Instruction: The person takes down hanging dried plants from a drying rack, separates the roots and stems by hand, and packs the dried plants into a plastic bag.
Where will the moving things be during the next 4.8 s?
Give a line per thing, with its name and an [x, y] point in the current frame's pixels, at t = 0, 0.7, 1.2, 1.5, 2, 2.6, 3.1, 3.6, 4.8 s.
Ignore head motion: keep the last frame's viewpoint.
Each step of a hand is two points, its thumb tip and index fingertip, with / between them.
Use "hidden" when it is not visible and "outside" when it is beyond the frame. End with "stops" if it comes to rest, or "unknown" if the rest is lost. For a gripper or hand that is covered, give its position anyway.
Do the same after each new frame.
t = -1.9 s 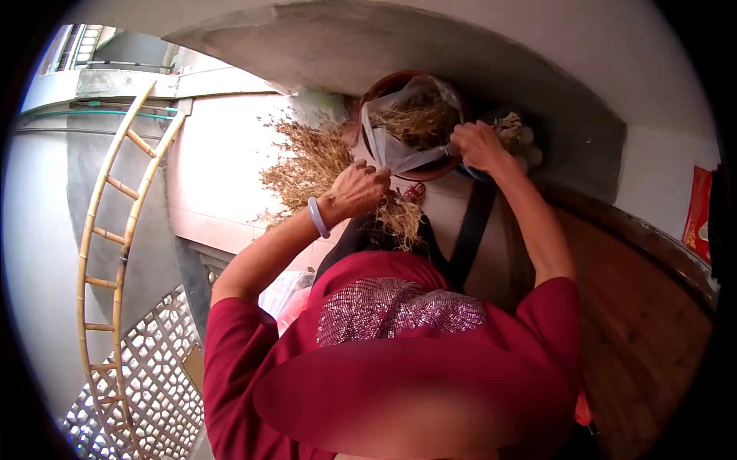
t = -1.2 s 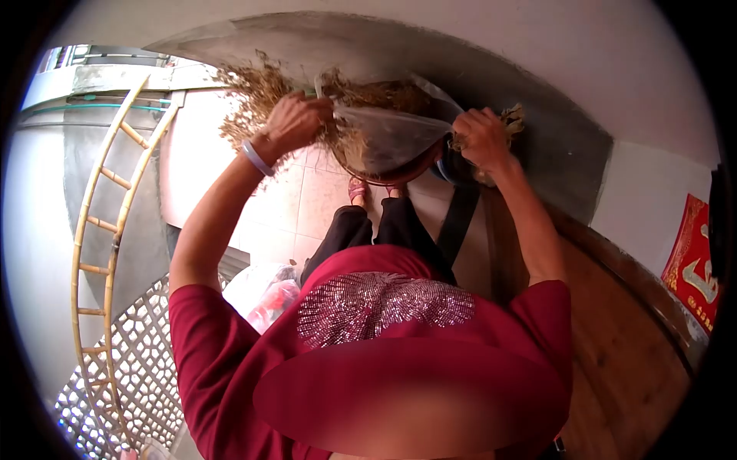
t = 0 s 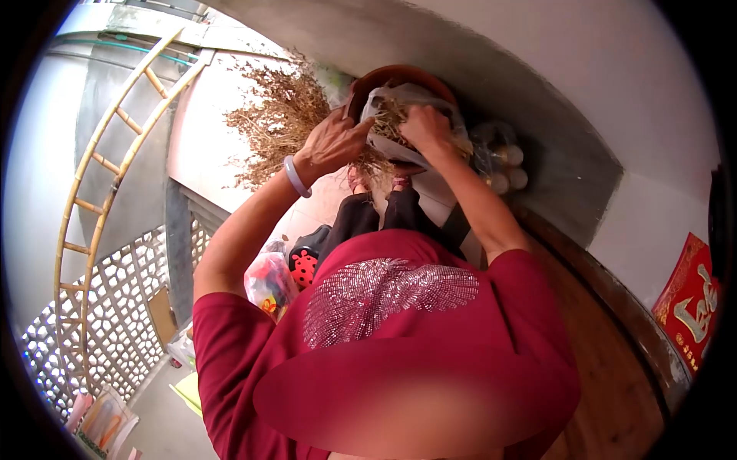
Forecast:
bunch of brown dried plants with roots: [302, 124] [286, 147] [234, 199] [195, 210] [173, 217] [187, 228] [193, 228] [204, 211] [235, 181]
long bunch of leafy dried stalks: [394, 120] [465, 125] [440, 98] [290, 86] [172, 149] [202, 173] [218, 187] [221, 182] [262, 137]
small bundle of dried stalks: [458, 146] [518, 150] [501, 106] [240, 74] [155, 205] [135, 191] [197, 162] hidden [506, 186]
left hand: [359, 141]/[364, 130] [325, 156]/[335, 146] [221, 155]/[214, 141] [175, 160]/[187, 147] [159, 198]/[161, 185] [156, 212]/[164, 185] [162, 209]/[174, 178] [176, 186]/[185, 172] [194, 149]/[199, 137]
right hand: [402, 127]/[414, 119] [499, 113]/[499, 98] [489, 63]/[490, 42] [287, 68]/[289, 45] [153, 206]/[138, 183] [156, 173]/[168, 149] [170, 165]/[189, 150] [163, 187]/[183, 168] [509, 161]/[515, 162]

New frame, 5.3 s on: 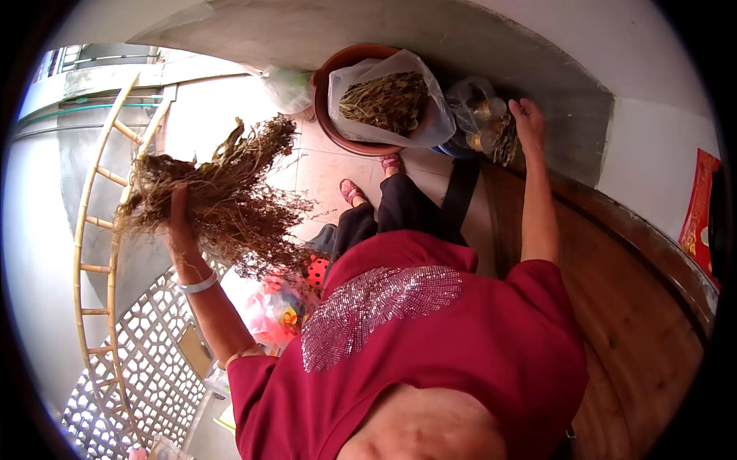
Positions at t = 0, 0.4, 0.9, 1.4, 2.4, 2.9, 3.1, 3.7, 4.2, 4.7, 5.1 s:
bunch of brown dried plants with roots: [213, 209] [213, 211] [211, 199] [192, 227] [236, 167] [210, 147] [214, 182] [239, 191] [252, 191] [418, 141] [468, 93]
long bunch of leafy dried stalks: [236, 159] [236, 163] [221, 155] [192, 196] hidden hidden hidden hidden hidden hidden hidden
left hand: [185, 189]/[176, 176] [184, 193]/[171, 183] [185, 179]/[172, 167] [182, 220]/[170, 206] [208, 162]/[184, 146] [187, 237]/[228, 176] [171, 243]/[196, 191] [246, 208]/[244, 197] [275, 223]/[277, 208] [388, 159]/[376, 130] [407, 97]/[386, 70]
right hand: [510, 101]/[522, 98] [520, 109]/[525, 110] [274, 212]/[276, 116] [230, 255]/[190, 195] [212, 156]/[218, 122] [198, 153]/[199, 132] [207, 196]/[205, 186] [229, 202]/[228, 165] [252, 242]/[241, 203] [394, 186]/[398, 133] [453, 101]/[452, 78]

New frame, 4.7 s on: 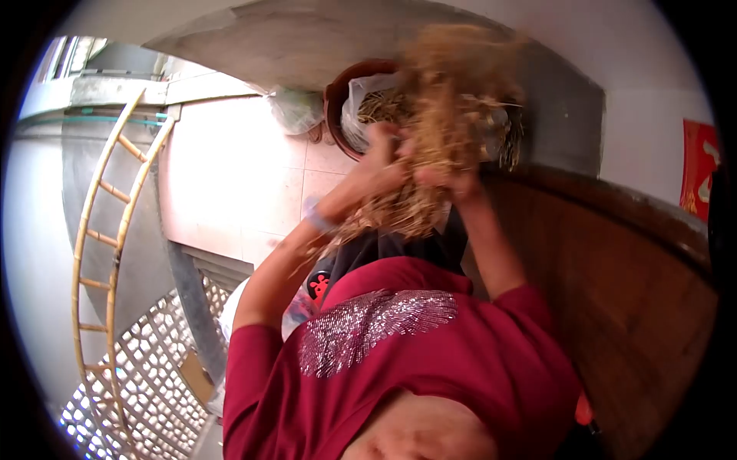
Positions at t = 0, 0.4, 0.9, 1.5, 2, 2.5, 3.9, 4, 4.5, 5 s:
bunch of brown dried plants with roots: [438, 138] [477, 96] [515, 83] [527, 77] [518, 66] [541, 74] [574, 117] [572, 113] stops
translucent plastic bag of dried herbs: [382, 113] [382, 113] [393, 113] [397, 108] [402, 117] [395, 104] [395, 120] [396, 121] [395, 119] [399, 107]
left hand: [409, 158]/[395, 133] [423, 101]/[400, 78] [374, 128]/[360, 108] [361, 148]/[347, 98] [364, 148]/[349, 100] [360, 128]/[346, 85] [378, 124]/[377, 115] [376, 127]/[376, 118] [377, 114]/[374, 103] [361, 93]/[361, 78]
right hand: [420, 178]/[420, 129] [465, 103]/[461, 83] [495, 82]/[519, 65] [505, 73]/[534, 55] [499, 62]/[530, 35] [525, 64]/[554, 50] [568, 105]/[596, 93] [567, 100]/[595, 89] stops

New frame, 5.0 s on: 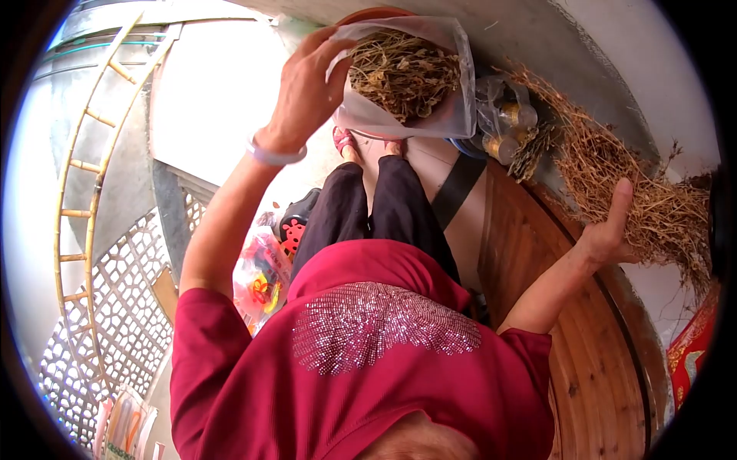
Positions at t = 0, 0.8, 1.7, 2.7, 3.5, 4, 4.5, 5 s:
bunch of brown dried plants with roots: [622, 193] [649, 191] [412, 4] [273, 10] [247, 27] [256, 37] [236, 57] [126, 153]
translucent plastic bag of dried herbs: [405, 78] [386, 60] [129, 242] [151, 222] [154, 216] [156, 216] [150, 215] [142, 213]
left hand: [349, 58]/[353, 37] [299, 115]/[301, 60] [108, 297]/[101, 270] [142, 275]/[137, 254] [147, 267]/[143, 248] [150, 267]/[144, 246] [155, 268]/[137, 243] [150, 263]/[132, 234]
right hand: [628, 177]/[666, 187] [650, 171]/[700, 192] outside [236, 1]/outside [216, 23]/outside [230, 29]/outside [189, 24]/[225, 4] [109, 148]/[111, 119]

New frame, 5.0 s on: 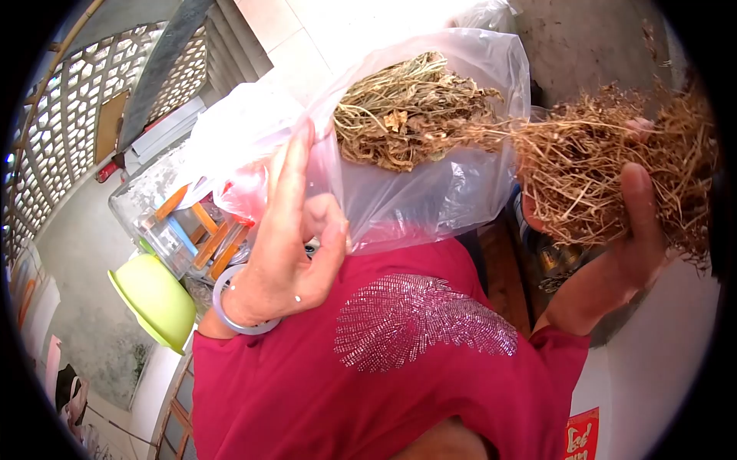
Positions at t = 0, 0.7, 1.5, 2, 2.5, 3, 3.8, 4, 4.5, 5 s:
bunch of brown dried plants with roots: [605, 167] [452, 94] [515, 91] [438, 146] [452, 187] [487, 220] [525, 260] [534, 264] [573, 238] [569, 245]
translucent plastic bag of dried herbs: [417, 138] [428, 162] [468, 138] [483, 153] [534, 215] [573, 283] [578, 289] [588, 298] [609, 283] [586, 247]
left hand: [338, 223]/[308, 121] [358, 216]/[324, 98] [386, 185]/[358, 49] [402, 160]/[361, 27] [488, 218]/[507, 95] [478, 364]/[538, 360] [522, 294]/[547, 296] [597, 258]/[617, 247] [650, 220]/[648, 227] [621, 199]/[621, 193]
right hand: [636, 165]/[646, 122] [429, 97]/[476, 70] [524, 58]/[556, 49] [478, 183]/[498, 168] [463, 204]/[463, 196] unknown

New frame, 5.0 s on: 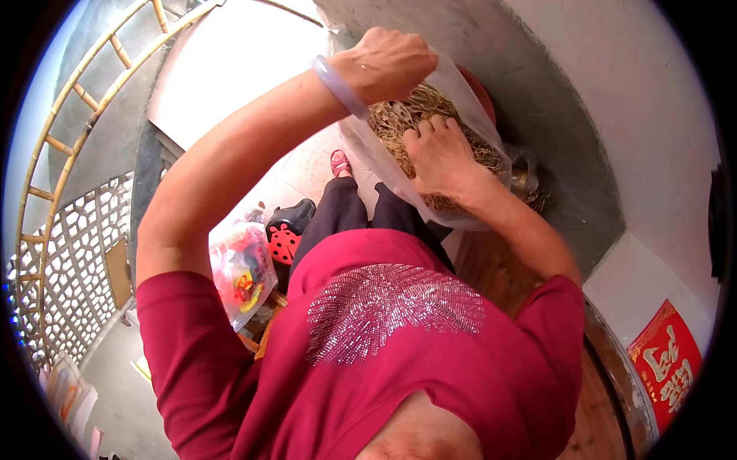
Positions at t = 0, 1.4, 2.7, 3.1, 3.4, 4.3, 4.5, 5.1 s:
bunch of brown dried plants with roots: [432, 155] [451, 189] [415, 169] [427, 147] [447, 145] [410, 164] [411, 174] [490, 177]
translucent plastic bag of dried herbs: [424, 138] [444, 157] [426, 136] [426, 136] [436, 134] [410, 164] [413, 175] [495, 175]
terracotta-colored plastic bucket: [474, 101] [474, 101] hidden hidden hidden [427, 112] [422, 117] [517, 119]
left hand: [397, 70]/[404, 68] [388, 83]/[419, 60] [338, 193]/[364, 129] [335, 182]/[331, 110] [344, 190]/[317, 120] [403, 129]/[402, 124] [402, 127]/[407, 126] [510, 101]/[500, 103]
right hand: [403, 176]/[419, 145] [444, 153]/[439, 143] [398, 137]/[405, 89] [432, 158]/[426, 118] [471, 117]/[450, 93] [424, 166]/[419, 149] [417, 183]/[415, 162] [492, 191]/[493, 165]

